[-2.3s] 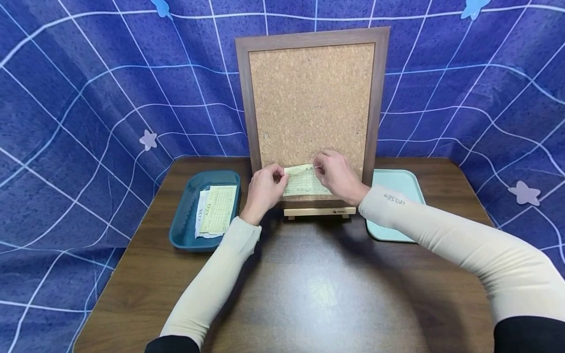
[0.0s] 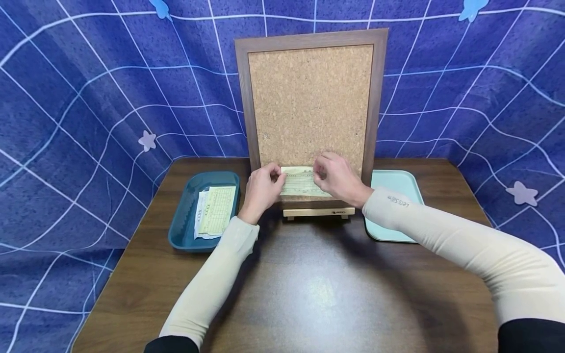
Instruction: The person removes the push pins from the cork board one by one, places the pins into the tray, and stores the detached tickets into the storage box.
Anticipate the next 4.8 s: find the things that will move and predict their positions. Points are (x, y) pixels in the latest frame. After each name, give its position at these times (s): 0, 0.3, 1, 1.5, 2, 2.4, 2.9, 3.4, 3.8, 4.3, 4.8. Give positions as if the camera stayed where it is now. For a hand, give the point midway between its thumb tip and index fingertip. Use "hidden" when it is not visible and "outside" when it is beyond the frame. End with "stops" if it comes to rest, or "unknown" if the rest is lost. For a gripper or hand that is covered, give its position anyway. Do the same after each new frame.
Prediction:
pale green paper ticket: (303, 181) (302, 180) (299, 171) (288, 171) (264, 172) (238, 176) (215, 180) (202, 187) (197, 201) (211, 209) hidden
small push pin: hidden hidden hidden (340, 165) (362, 167) (377, 171) (383, 176) (380, 182) (379, 190) (377, 197) hidden
left hand: (277, 175) (275, 174) (261, 167) (249, 165) (223, 168) (196, 175) (173, 184) (163, 193) (165, 197) (185, 215) unknown
right hand: (312, 174) (313, 173) (328, 164) (339, 162) (358, 165) (374, 168) (379, 173) (375, 180) (373, 189) (371, 195) unknown

